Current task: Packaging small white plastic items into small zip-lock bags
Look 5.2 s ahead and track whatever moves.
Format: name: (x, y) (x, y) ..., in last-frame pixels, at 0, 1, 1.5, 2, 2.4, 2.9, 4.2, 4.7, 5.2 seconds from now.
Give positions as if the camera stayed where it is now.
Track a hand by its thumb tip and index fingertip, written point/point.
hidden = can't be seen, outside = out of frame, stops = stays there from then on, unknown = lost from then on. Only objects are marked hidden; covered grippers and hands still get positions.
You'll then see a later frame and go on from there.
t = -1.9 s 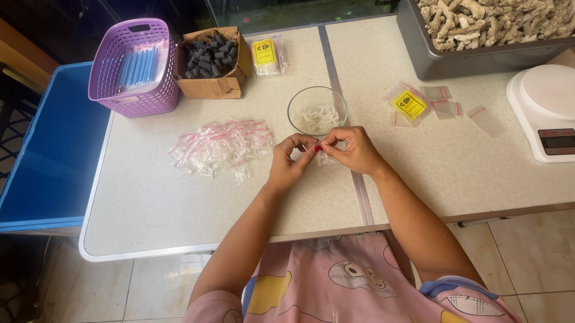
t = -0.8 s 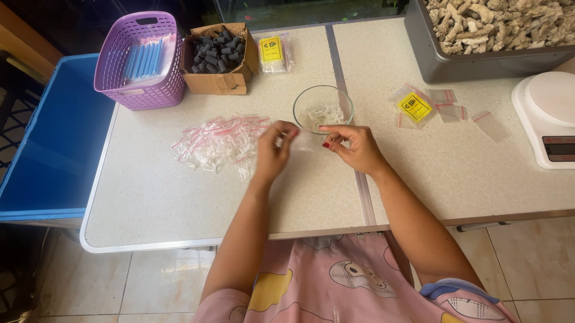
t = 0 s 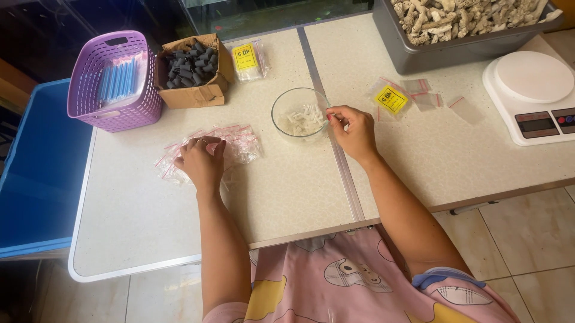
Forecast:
small clear zip-lock bag: (387, 115) (331, 134) (301, 144) (298, 148) (298, 146) (299, 147) (298, 151) (297, 152) (298, 148)
left hand: (224, 143)/(218, 144) (270, 133)/(272, 134) (300, 151)/(298, 141) (299, 148)/(292, 150) (297, 145)/(297, 146) (295, 144)/(295, 148) (304, 148)/(299, 145) (300, 148)/(296, 152) (298, 145)/(296, 135)
right hand: (331, 117)/(325, 112) (355, 111)/(354, 110) (302, 146)/(302, 150) (301, 160)/(298, 140) (298, 148)/(297, 148) (297, 152)/(301, 153) (297, 159)/(304, 154) (295, 162)/(297, 156) (294, 157)/(303, 167)

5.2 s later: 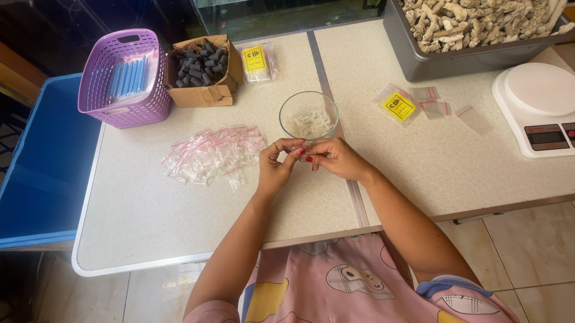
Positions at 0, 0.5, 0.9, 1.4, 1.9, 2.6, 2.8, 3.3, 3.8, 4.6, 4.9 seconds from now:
right hand: (301, 160)/(309, 171) (301, 159)/(306, 157) (304, 156)/(306, 147) (304, 154)/(305, 155) (302, 158)/(306, 155) (309, 148)/(311, 145) (305, 150)/(307, 149) (321, 131)/(319, 130) (325, 125)/(324, 125) (305, 136)/(299, 123) (304, 132)/(302, 132)

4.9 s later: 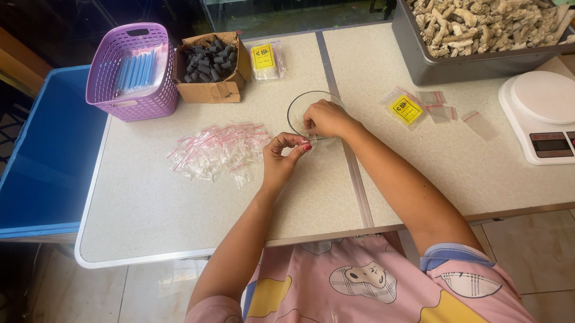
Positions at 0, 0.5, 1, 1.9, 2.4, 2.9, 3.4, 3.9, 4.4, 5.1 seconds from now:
small clear zip-lock bag: (309, 143) (308, 144) (310, 145) (312, 145) (311, 145) (311, 147) (309, 151) (316, 152) (319, 149) (315, 154)
pinch of small white plastic pieces: hidden (314, 125) (323, 125) (316, 140) (312, 142) hidden hidden hidden (319, 152) (315, 160)
left hand: (311, 145)/(304, 140) (311, 144)/(303, 139) (313, 146)/(304, 140) (315, 148)/(305, 141) (315, 149)/(304, 139) (318, 154)/(306, 141) (321, 158)/(308, 142) (319, 152)/(314, 147) (319, 152)/(316, 149) (311, 146)/(311, 138)
right hand: (311, 132)/(310, 132) (316, 120)/(313, 119) (325, 129)/(323, 122) (320, 144)/(316, 137) (319, 141)/(312, 139) (317, 148)/(316, 148) (313, 153)/(312, 152) (315, 144)/(320, 147) (316, 136)/(325, 142) (313, 140)/(320, 144)

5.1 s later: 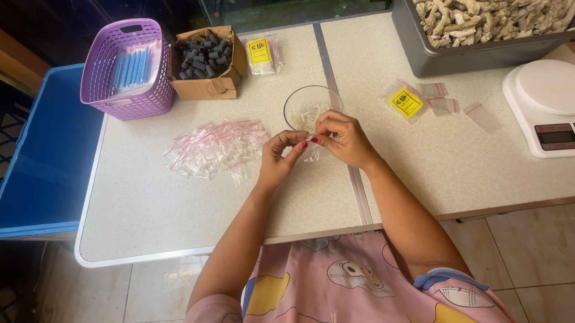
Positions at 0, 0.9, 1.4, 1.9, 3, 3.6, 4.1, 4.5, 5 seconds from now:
small clear zip-lock bag: (311, 150) (306, 147) (305, 142) (304, 138) (306, 146) (304, 146) (305, 145) (304, 146) (230, 138)
pinch of small white plastic pieces: (311, 156) (307, 149) (306, 145) (304, 140) (306, 149) (306, 149) (306, 149) (304, 148) hidden
left hand: (308, 142)/(307, 134) (306, 144)/(300, 142) (294, 134)/(298, 132) (291, 131)/(295, 128) (303, 140)/(302, 141) (302, 140)/(300, 144) (302, 138)/(300, 136) (301, 140)/(299, 141) (234, 129)/(226, 125)
right hand: (309, 136)/(316, 139) (307, 156)/(308, 149) (309, 140)/(310, 144) (313, 127)/(315, 140) (308, 142)/(308, 140) (306, 143)/(308, 144) (310, 138)/(310, 139) (307, 142)/(308, 144) (316, 126)/(315, 118)

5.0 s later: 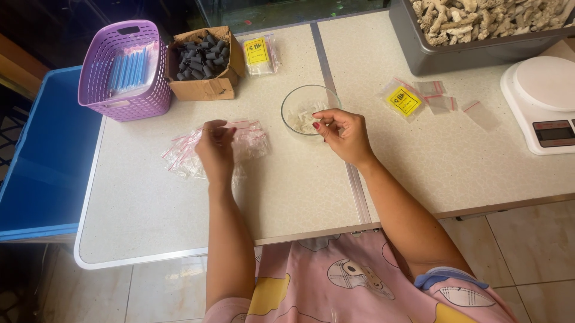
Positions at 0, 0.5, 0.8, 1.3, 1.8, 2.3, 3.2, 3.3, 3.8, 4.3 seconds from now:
small clear zip-lock bag: (444, 104) (444, 104) (444, 104) (415, 110) (387, 116) (359, 121) (319, 152) (320, 154) (321, 156) (320, 160)
left hand: (234, 129)/(226, 125) (228, 126)/(221, 121) (255, 139)/(236, 126) (250, 131)/(230, 124) (252, 129)/(239, 119) (292, 138)/(292, 123) (316, 156)/(315, 156) (314, 154)/(317, 154) (317, 158)/(317, 155) (319, 157)/(317, 157)
right hand: (315, 125)/(314, 117) (331, 111)/(328, 108) (349, 104)/(346, 100) (426, 102)/(434, 100) (439, 106)/(452, 106) (344, 115)/(343, 112) (324, 156)/(323, 158) (324, 161)/(323, 162) (322, 164)/(325, 165) (320, 170)/(330, 168)

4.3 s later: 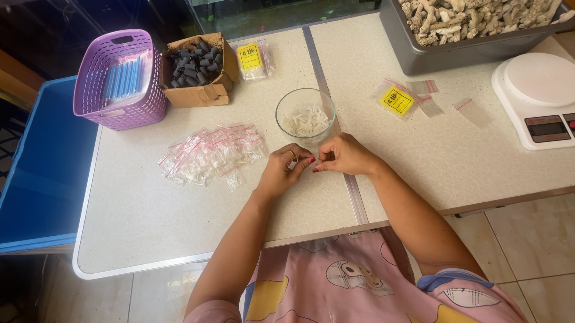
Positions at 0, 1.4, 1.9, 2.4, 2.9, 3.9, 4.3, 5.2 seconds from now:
small clear zip-lock bag: (314, 161) (313, 159) (311, 158) (306, 154) (306, 158) (310, 155) (311, 150) (310, 149)
left hand: (313, 159)/(312, 159) (310, 152)/(312, 147) (312, 157)/(311, 152) (311, 154)/(305, 150) (313, 161)/(300, 155) (308, 150)/(315, 149) (317, 164)/(310, 150) (317, 158)/(311, 153)
right hand: (315, 171)/(325, 168) (308, 160)/(312, 160) (306, 169)/(309, 168) (306, 168)/(310, 166) (304, 168)/(307, 165) (303, 171)/(314, 166) (305, 157)/(318, 155) (311, 151)/(317, 146)

